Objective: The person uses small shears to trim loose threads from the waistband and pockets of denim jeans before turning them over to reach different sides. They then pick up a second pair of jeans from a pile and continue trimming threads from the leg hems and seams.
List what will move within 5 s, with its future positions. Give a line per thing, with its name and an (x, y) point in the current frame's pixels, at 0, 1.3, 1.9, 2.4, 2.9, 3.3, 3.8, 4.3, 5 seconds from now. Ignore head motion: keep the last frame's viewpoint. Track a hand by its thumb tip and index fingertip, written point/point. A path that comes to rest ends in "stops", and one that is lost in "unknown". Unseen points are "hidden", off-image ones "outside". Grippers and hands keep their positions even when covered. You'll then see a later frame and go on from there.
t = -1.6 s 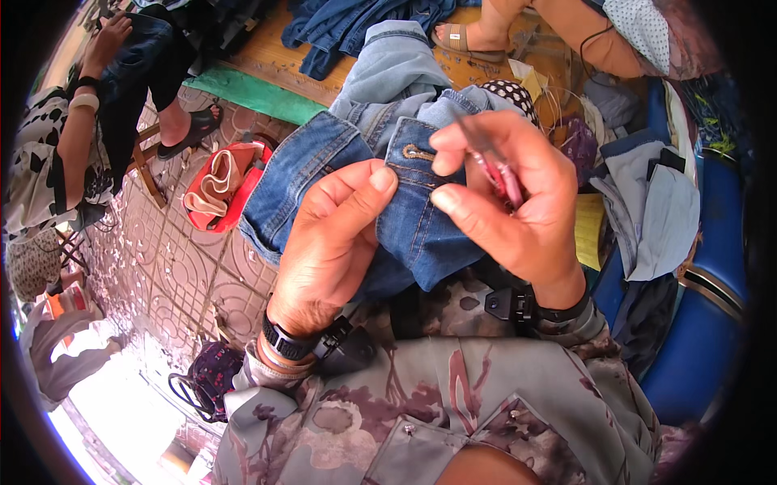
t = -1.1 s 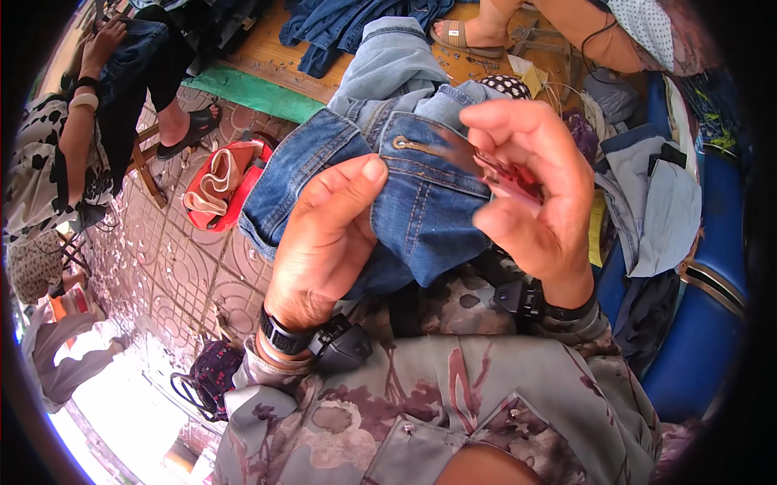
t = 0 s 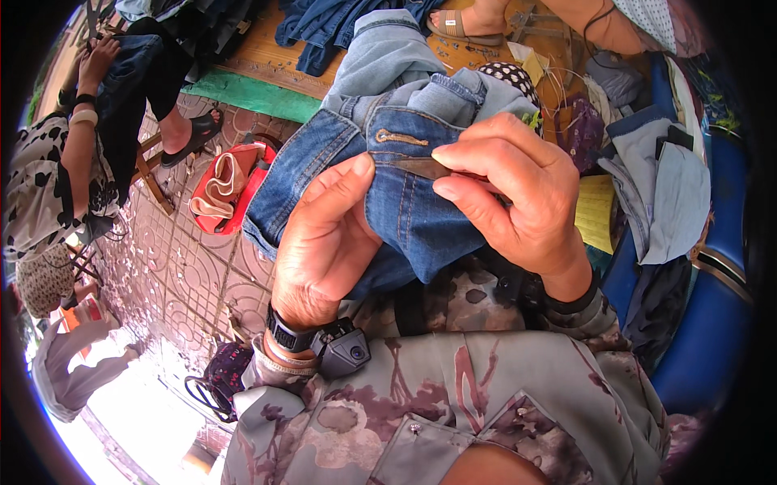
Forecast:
blue denim jeans: (388, 189) (411, 166) (461, 110) hidden (510, 129) (425, 110) (451, 83) (458, 96) (422, 121)
small red-handled thread shears: (444, 170) (516, 153) (499, 171) (614, 189) (705, 116) (607, 13) (591, 3) (567, 18) (559, 31)
left hand: (353, 156)/(404, 150) (282, 145)/(339, 90) unknown
right hand: (439, 186)/(452, 160) (496, 176)/(493, 149) (483, 209)/(475, 166) (594, 202)/(605, 173) (681, 126)/(678, 121) (567, 21)/(563, 18) (556, 16)/(549, 14) (541, 24)/(534, 21) (535, 38)/(529, 35)

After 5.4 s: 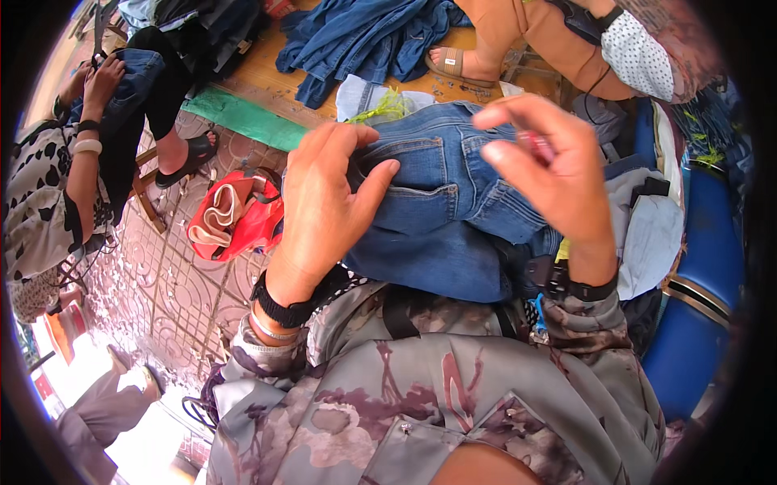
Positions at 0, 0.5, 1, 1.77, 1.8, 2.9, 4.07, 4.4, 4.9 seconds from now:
blue denim jeans: (427, 200) (430, 210) (434, 212) (434, 216) (434, 216) (437, 217) (457, 224) (448, 234) (440, 235)
small red-handled thread shears: (529, 143) (490, 127) (472, 148) (475, 147) (476, 148) (474, 164) (496, 140) (484, 208) (479, 204)
left hand: (382, 163)/(367, 140) (407, 167)/(391, 154) (419, 176)/(418, 172) (420, 181)/(419, 173) (419, 180)/(418, 172) (422, 187)/(421, 179) (432, 195)/(428, 199) (430, 183)/(429, 185) (433, 186)/(432, 188)
right hand: (492, 148)/(492, 125) (463, 145)/(458, 129) (447, 152)/(448, 140) (473, 157)/(474, 139) (479, 159)/(478, 139) (476, 172)/(476, 154) (498, 160)/(493, 146) (484, 219)/(494, 197) (489, 212)/(494, 191)

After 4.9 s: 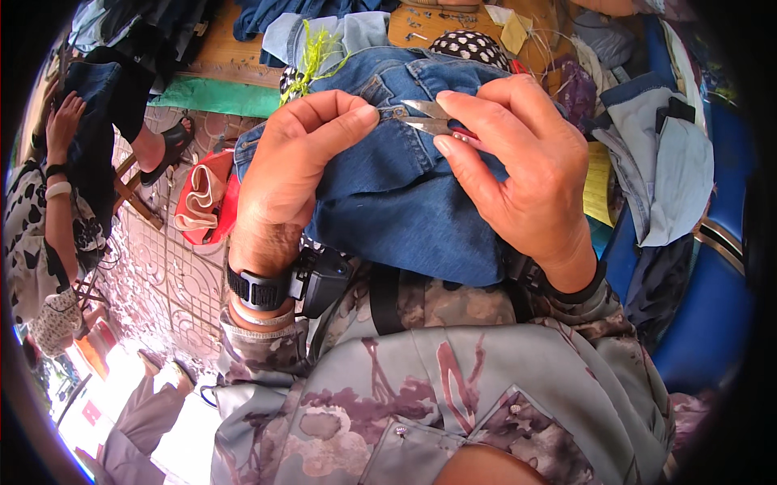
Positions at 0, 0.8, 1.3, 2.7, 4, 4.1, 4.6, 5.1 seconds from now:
blue denim jeans: (395, 176) (398, 158) (418, 159) (402, 153) (404, 166) stops
small red-handled thread shears: (439, 124) (454, 114) (443, 132) (445, 57) (441, 110) (438, 111) (429, 110) (438, 102)
left hand: (370, 112)/(373, 115) (380, 137)/(372, 140) (397, 153)/(387, 143) (388, 123)/(385, 101) (388, 127)/(384, 104) stops
right hand: (460, 135)/(455, 100) (451, 122)/(457, 89) (423, 158)/(447, 113) (448, 66)/(442, 56) (460, 125)/(462, 89) (455, 130)/(455, 91) (446, 129)/(446, 94) (454, 116)/(450, 98)

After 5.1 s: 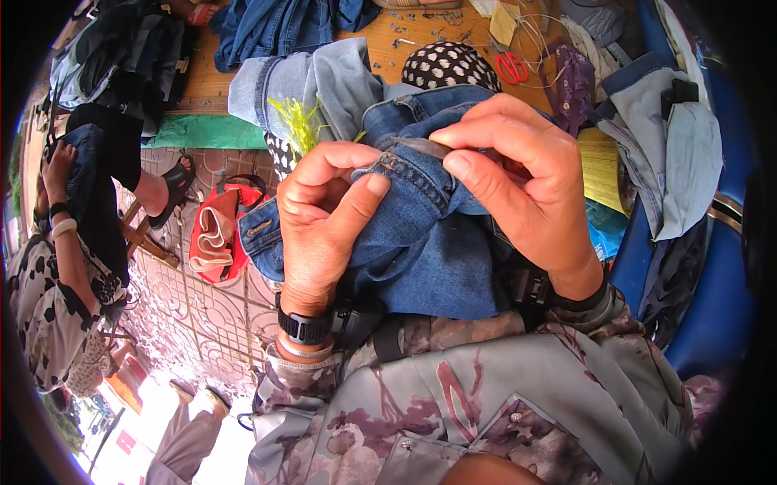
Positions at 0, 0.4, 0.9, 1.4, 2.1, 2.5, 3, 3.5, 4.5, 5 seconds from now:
small red-handled thread shears: (435, 150) (431, 155) (430, 162) (430, 168) (431, 169) (428, 163) (424, 166) (423, 165) (437, 158) (428, 170)

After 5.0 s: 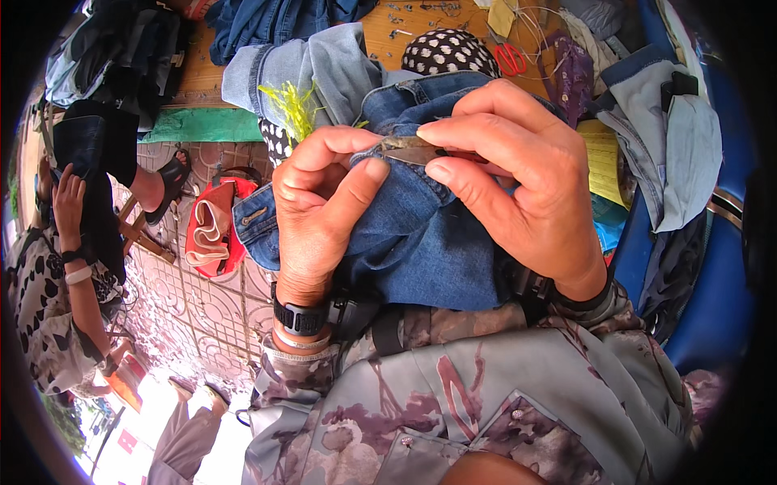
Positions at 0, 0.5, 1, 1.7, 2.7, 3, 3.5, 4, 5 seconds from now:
blue denim jeans: (407, 210) (409, 211) (409, 209) (417, 202) (430, 192) (445, 200) (447, 219) (406, 211) hidden
small red-handled thread shears: (427, 152) (428, 151) (435, 138) (492, 103) (518, 78) (529, 92) (557, 100) (561, 121) hidden
left hand: (383, 165)/(378, 141) (384, 167)/(380, 143) (384, 167)/(380, 143) (359, 128)/(380, 147) (395, 146)/(401, 155) (406, 156)/(405, 163) (418, 234)/(396, 210) (260, 290)/(261, 273) unknown
right hand: (444, 163)/(438, 133) (442, 162)/(439, 135) (451, 147)/(440, 133) (501, 81)/(456, 86) (506, 88)/(488, 88) (515, 103)/(501, 103) (544, 108)/(520, 101) (551, 122)/(527, 112) unknown

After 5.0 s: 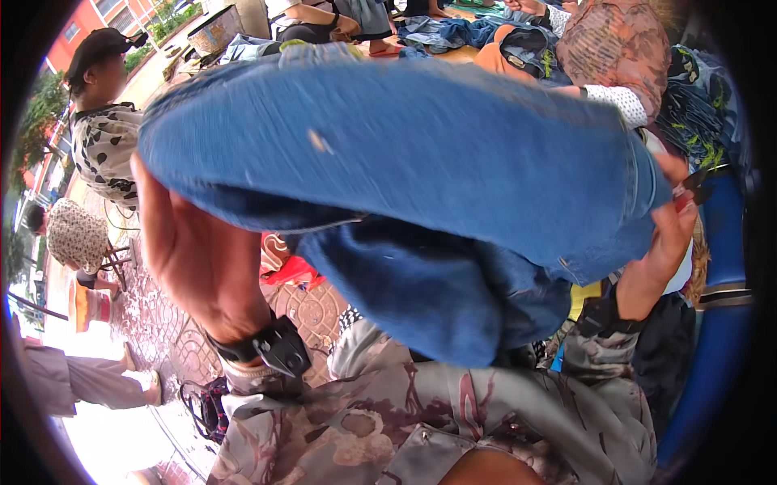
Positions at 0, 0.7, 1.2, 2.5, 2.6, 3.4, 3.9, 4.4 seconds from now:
blue denim jeans: (413, 194) (451, 221) (452, 230) (424, 229) (425, 230) (448, 213) (455, 199) (460, 192)
small red-handled thread shears: (690, 189) (541, 139) hidden (554, 190) (557, 196) (539, 241) (562, 204) (561, 187)
left hand: (162, 175)/(193, 114) (396, 216)/(393, 211) (415, 215)/(415, 189) (325, 188)/(341, 187) (324, 188)/(338, 186) (415, 245)/(411, 238) (368, 265)/(361, 255) (446, 294)/(439, 212)
right hand: (631, 189)/(630, 149) (528, 143)/(525, 139) (516, 160)/(511, 157) (544, 194)/(539, 192) (548, 200)/(542, 199) (530, 242)/(527, 244) (541, 212)/(548, 203) (539, 196)/(545, 187)

